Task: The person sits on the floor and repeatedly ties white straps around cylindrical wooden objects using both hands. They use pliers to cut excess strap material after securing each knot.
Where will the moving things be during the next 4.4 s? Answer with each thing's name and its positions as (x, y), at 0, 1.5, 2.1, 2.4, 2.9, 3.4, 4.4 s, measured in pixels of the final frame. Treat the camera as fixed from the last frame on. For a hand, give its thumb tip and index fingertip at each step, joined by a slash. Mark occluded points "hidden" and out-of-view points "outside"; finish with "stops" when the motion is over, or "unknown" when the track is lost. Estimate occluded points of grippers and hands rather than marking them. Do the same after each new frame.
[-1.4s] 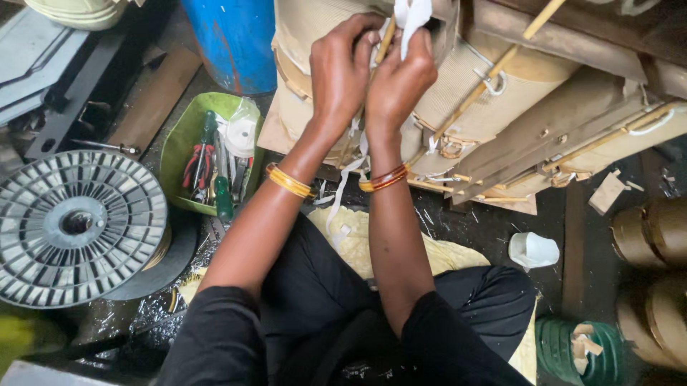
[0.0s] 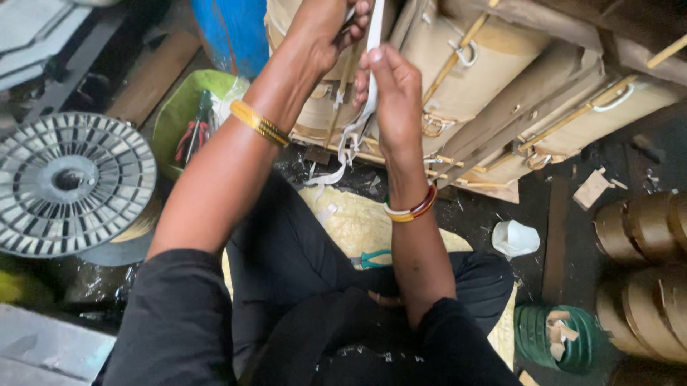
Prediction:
white cloth strap: (370, 91) (333, 82) (318, 107) outside (373, 11) outside (370, 39)
left hand: outside outside/(360, 9) outside outside (353, 23)/(358, 11) (377, 7)/(369, 7) (365, 8)/outside
right hand: (367, 49)/(354, 68) outside (383, 12)/(376, 23) unknown

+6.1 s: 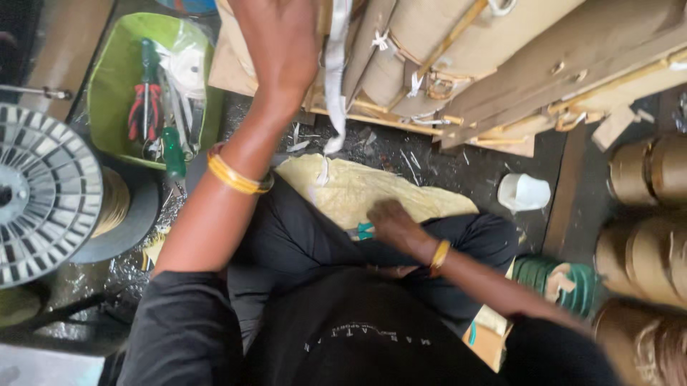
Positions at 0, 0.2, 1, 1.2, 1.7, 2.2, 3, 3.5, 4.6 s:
white cloth strap: (336, 64) (337, 123) (329, 85) (327, 74) (319, 41) (350, 16) (352, 30) (346, 97) (534, 88)
teal-handled cutting pliers: (366, 231) (360, 233) (409, 95) (414, 20) outside outside outside (361, 235) (361, 235)
left hand: outside/(281, 12) outside unknown
right hand: (376, 230)/(366, 212) (369, 240)/(367, 223) (399, 119)/(391, 117) (394, 50)/(385, 41) outside outside outside (379, 195)/(386, 158) outside

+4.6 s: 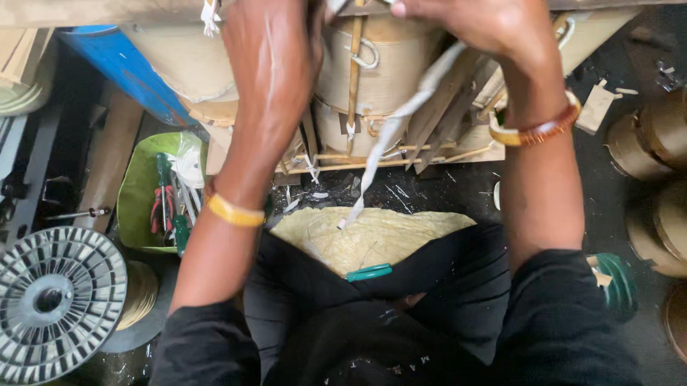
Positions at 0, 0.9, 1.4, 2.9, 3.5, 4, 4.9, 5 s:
white cloth strap: (403, 113) (381, 46) (371, 53) (329, 94) (330, 98) (343, 41) (326, 50) (326, 56)
left hand: (323, 40)/(317, 40) (341, 32)/(334, 27) (325, 27)/(347, 40) (329, 44)/(334, 26) (337, 47)/(344, 36) (333, 50)/(330, 41) (321, 80)/(318, 71) (326, 84)/(322, 74)
right hand: (397, 20)/(410, 17) (365, 36)/(388, 31) (373, 57)/(363, 72) (325, 54)/(328, 53) (355, 61)/(373, 22) (370, 29)/(368, 30) outside (335, 12)/(344, 7)

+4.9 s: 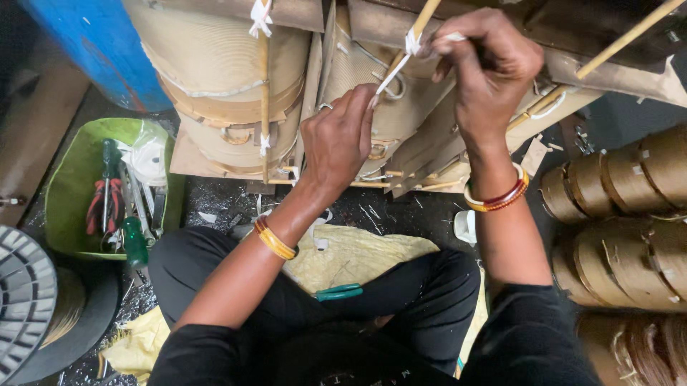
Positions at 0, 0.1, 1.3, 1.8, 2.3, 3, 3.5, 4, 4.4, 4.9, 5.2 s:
white cloth strap: (391, 75) (390, 80) (402, 104) (410, 107) (432, 121) (398, 173) (364, 203) (334, 231) (330, 237) (362, 134) (346, 169)
teal-handled cutting pliers: (337, 293) (337, 293) (337, 293) (337, 293) (337, 293) (337, 293) (328, 285) (379, 239) (427, 108) (425, 87) (434, 107)
left hand: (372, 101)/(374, 91) (379, 105)/(379, 95) (393, 71)/(400, 45) (382, 86)/(383, 74) (390, 76)/(389, 80) (392, 112)/(385, 108) unknown
right hand: (443, 24)/(440, 35) (415, 43)/(424, 41) (412, 68)/(423, 70) (438, 54)/(427, 54) (432, 74)/(432, 84) (422, 149)/(416, 145) (334, 293)/(332, 279) (371, 251)/(375, 243) (419, 123)/(415, 115) (425, 105)/(420, 93) (412, 115)/(430, 107)

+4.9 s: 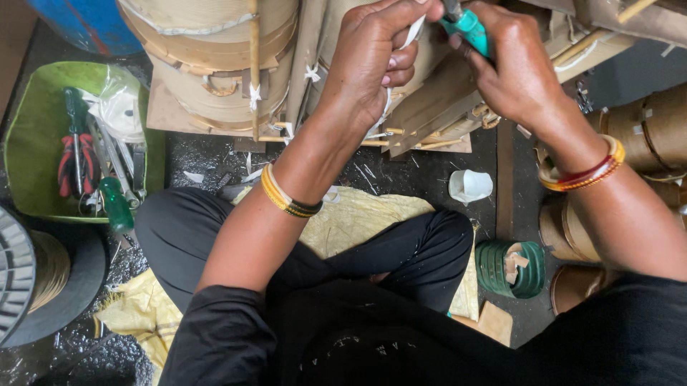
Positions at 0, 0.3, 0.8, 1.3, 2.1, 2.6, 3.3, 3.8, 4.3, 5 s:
white cloth strap: (391, 86) (365, 126) (377, 147) (435, 158) (483, 80) (462, 83) (461, 76) (461, 81) (465, 79) (460, 74)
teal-handled cutting pliers: (466, 26) (468, 52) (376, 197) (358, 233) stops
left hand: (422, 5)/(430, 23) (391, 27)/(378, 42) (374, 106)/(381, 116) (420, 137)/(423, 129) (460, 87)/(468, 78) (451, 79)/(456, 75) (453, 76)/(447, 72) (457, 90)/(451, 76) (446, 76)/(448, 69) (445, 75)/(447, 66)
right hand: (463, 50)/(460, 35) (444, 62)/(464, 52) (382, 209)/(390, 195) (438, 158)/(435, 149) (480, 88)/(488, 80) (465, 85)/(465, 75) (459, 85)/(459, 75) (454, 88)/(463, 79) (453, 83)/(464, 72) (460, 87)/(468, 74)

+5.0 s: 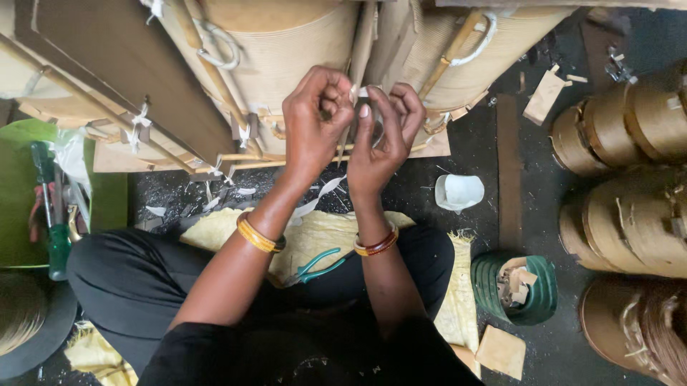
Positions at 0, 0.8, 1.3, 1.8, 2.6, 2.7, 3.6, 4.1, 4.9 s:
white cloth strap: (363, 94) (361, 133) (374, 130) (375, 131) (371, 135) (369, 132) (333, 143) (294, 150) (370, 140)
left hand: (346, 97)/(343, 88) (353, 146)/(351, 126) (370, 137)/(364, 131) (374, 142)/(366, 128) (365, 136)/(368, 140) (364, 134)/(365, 137) (309, 129)/(316, 154) (293, 190)/(302, 181) (346, 136)/(348, 126)
right hand: (366, 109)/(371, 93) (364, 151)/(368, 145) (391, 144)/(399, 139) (393, 147)/(400, 141) (396, 137)/(386, 117) (387, 135)/(383, 120) (352, 197)/(362, 182) (353, 186)/(378, 174) (378, 158)/(370, 146)

